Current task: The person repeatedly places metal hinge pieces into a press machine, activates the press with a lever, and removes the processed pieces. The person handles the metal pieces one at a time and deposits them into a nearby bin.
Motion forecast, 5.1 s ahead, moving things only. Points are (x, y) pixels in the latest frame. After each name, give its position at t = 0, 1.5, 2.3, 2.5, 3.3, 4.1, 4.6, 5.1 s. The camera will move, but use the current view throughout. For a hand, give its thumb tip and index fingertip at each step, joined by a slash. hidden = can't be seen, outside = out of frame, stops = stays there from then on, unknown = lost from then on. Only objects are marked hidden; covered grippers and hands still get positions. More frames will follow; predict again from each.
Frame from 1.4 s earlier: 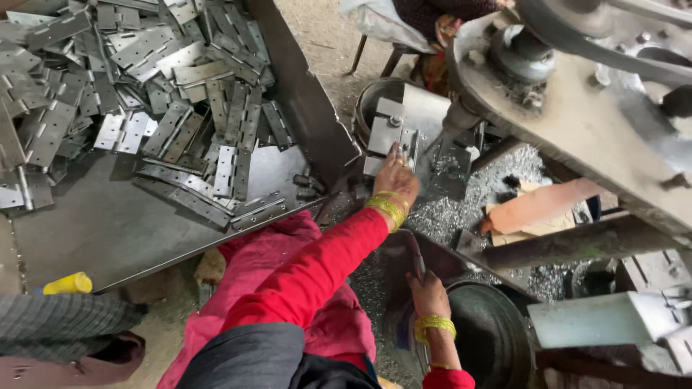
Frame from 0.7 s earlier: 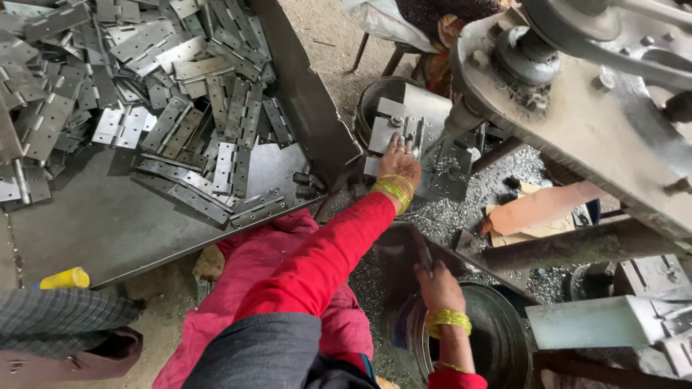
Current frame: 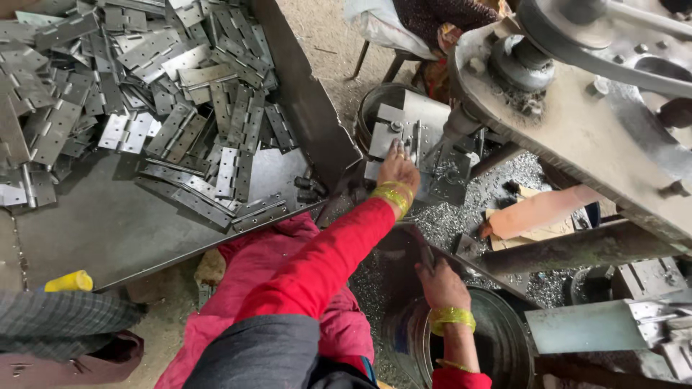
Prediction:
bent metal press lever: (425, 254) (419, 257) (427, 255) (417, 260) (430, 229) (389, 230) stops
steel hinge: (412, 138) (413, 143) (417, 136) (425, 129) (412, 127) stops
steel hinge: (259, 212) (259, 212) (259, 212) (259, 212) (263, 209) (273, 205) stops
left hand: (410, 162)/(408, 148) (407, 183)/(415, 162) (407, 168)/(412, 149) (411, 162)/(409, 152) (255, 210)/(257, 203) (271, 203)/(273, 197) (271, 203)/(270, 195) (263, 203)/(259, 195)
right hand: (419, 265)/(435, 267) (416, 266)/(432, 270) (420, 266)/(436, 269) (413, 272)/(425, 269) (440, 248)/(459, 249) (368, 303)/(360, 271) (376, 288)/(377, 256) unknown

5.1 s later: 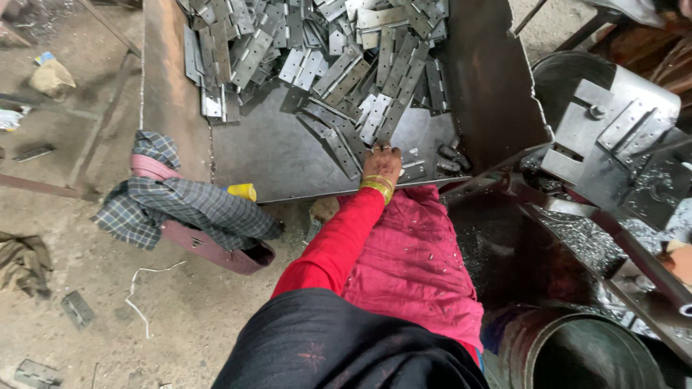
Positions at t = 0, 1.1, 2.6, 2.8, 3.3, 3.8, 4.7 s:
bent metal press lever: (627, 244) (659, 259) (631, 257) (620, 255) (618, 237) (617, 233) (664, 263)
steel hinge: (402, 169) (520, 193) (618, 151) (605, 145) (665, 136) stops
steel hinge: (382, 120) (382, 120) (382, 120) (382, 120) (378, 110) (414, 163) (581, 124)
left hand: (393, 162)/(391, 153) (492, 178)/(502, 162) (587, 182)/(595, 165) (591, 173)/(598, 163) (389, 126)/(379, 104) (403, 167)/(400, 141) (515, 151)/(545, 131)

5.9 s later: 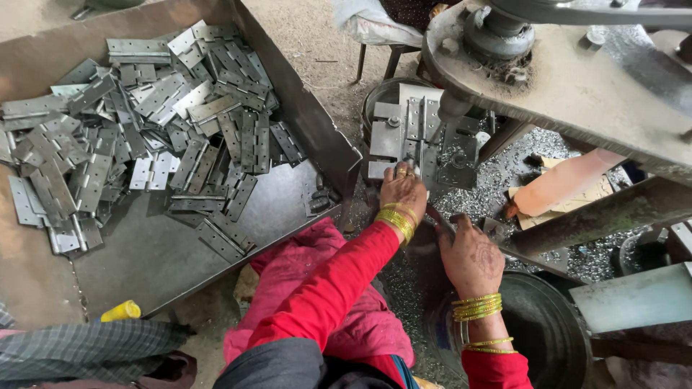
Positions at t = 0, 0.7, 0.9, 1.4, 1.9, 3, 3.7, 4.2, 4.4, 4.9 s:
bent metal press lever: (439, 220) (441, 247) (437, 252) (440, 249) (441, 246) (441, 229) (439, 244) (441, 226) (441, 252) (437, 256)
steel hinge: (417, 162) (415, 147) (414, 143) (419, 131) (417, 131) (424, 135) (424, 131) (422, 120) stops
left hand: (415, 192)/(413, 180) (421, 180)/(415, 178) (416, 176)/(413, 164) (415, 164)/(416, 145) (416, 160)/(416, 139) (413, 160)/(410, 141) (413, 158)/(410, 142) (417, 146)/(416, 131) (420, 144)/(418, 128) (412, 143)/(415, 125)
right hand: (443, 234)/(460, 229) (439, 262)/(453, 264) (434, 271)/(447, 272) (437, 263)/(452, 267) (438, 262)/(453, 264) (436, 245)/(459, 245) (438, 258)/(455, 259) (440, 248)/(460, 250) (436, 269)/(451, 272) (434, 272)/(449, 276)

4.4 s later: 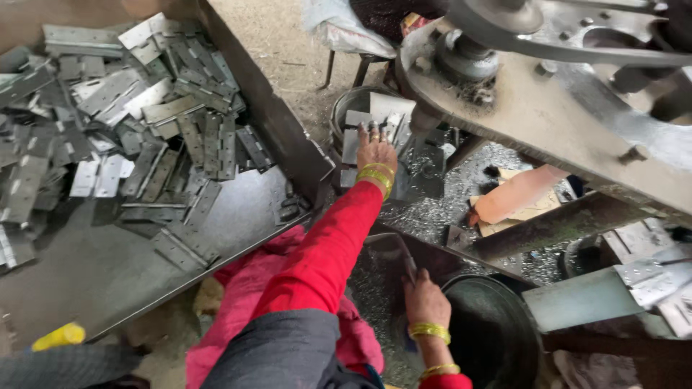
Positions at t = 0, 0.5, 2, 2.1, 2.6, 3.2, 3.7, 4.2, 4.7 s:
bent metal press lever: (409, 260) (405, 264) (405, 262) (407, 261) (402, 264) (404, 258) (406, 224) (402, 229) (398, 225)
steel hinge: (395, 129) (389, 131) (385, 130) (385, 131) (385, 130) (384, 133) (389, 144) (381, 188) (391, 171)
left hand: (388, 154)/(387, 138) (381, 152)/(384, 135) (380, 157)/(382, 136) (381, 160)/(381, 141) (377, 157)/(381, 138) (377, 157)/(380, 138) (380, 171)/(381, 150) (375, 216)/(379, 179) (381, 176)/(383, 160)
right hand: (403, 277)/(418, 279) (402, 280)/(416, 283) (399, 279)/(414, 283) (402, 273)/(417, 278) (401, 283)/(415, 287) (404, 276)/(421, 278) (409, 234)/(426, 239) (405, 242)/(419, 244) (405, 241)/(413, 242)

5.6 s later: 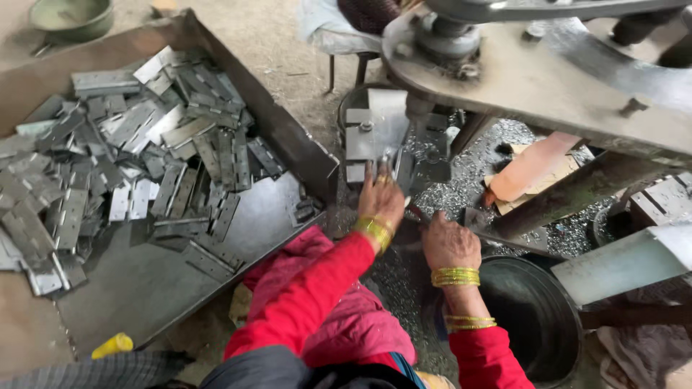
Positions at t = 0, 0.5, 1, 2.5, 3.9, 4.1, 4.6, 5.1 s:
bent metal press lever: (419, 215) (424, 230) (425, 234) (427, 231) (427, 237) (424, 256) (434, 223) (422, 199)
steel hinge: (398, 173) (395, 163) (395, 163) (390, 139) (394, 125) (394, 120) stops
left hand: (395, 191)/(387, 173) (400, 185)/(389, 165) (391, 185)/(391, 168) (392, 158)/(386, 145) (388, 155)/(385, 137) (393, 155)/(389, 141) (313, 224)/(314, 208) (247, 212)/(226, 204)
right hand: (419, 227)/(439, 227) (423, 244)/(442, 239) (423, 251)/(440, 252) (425, 249)/(444, 249) (423, 254)/(441, 254) (422, 270)/(436, 269) (443, 236)/(464, 229) (442, 198)/(460, 201)

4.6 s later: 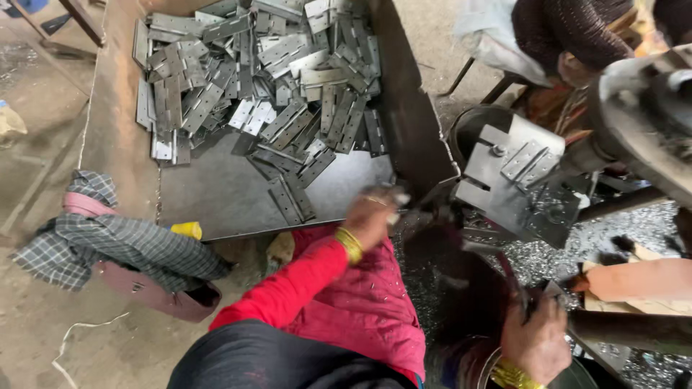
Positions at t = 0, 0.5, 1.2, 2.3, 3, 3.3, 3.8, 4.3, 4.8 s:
bent metal press lever: (511, 279) (519, 251) (519, 253) (512, 257) (495, 281) (479, 293) (488, 281) (492, 285) (485, 292)
steel hinge: (315, 168) (317, 165) (345, 204) (445, 201) (501, 196) (500, 193) (507, 181) (513, 177) (519, 168)
left hand: (391, 216)/(400, 201) (332, 172)/(318, 155) (346, 208)/(352, 194) (416, 197)/(429, 185) (489, 220)/(489, 209) (484, 217)/(487, 206) (495, 213)/(496, 198) (497, 199)/(498, 185) (495, 193)/(499, 177)
right hand: (516, 297)/(542, 302) (544, 262)/(562, 276) (538, 266)/(559, 278) (519, 266)/(528, 279) (485, 294)/(507, 292) (470, 308)/(484, 312) (479, 301)/(497, 309) (481, 298)/(499, 309) (476, 305)/(492, 311)

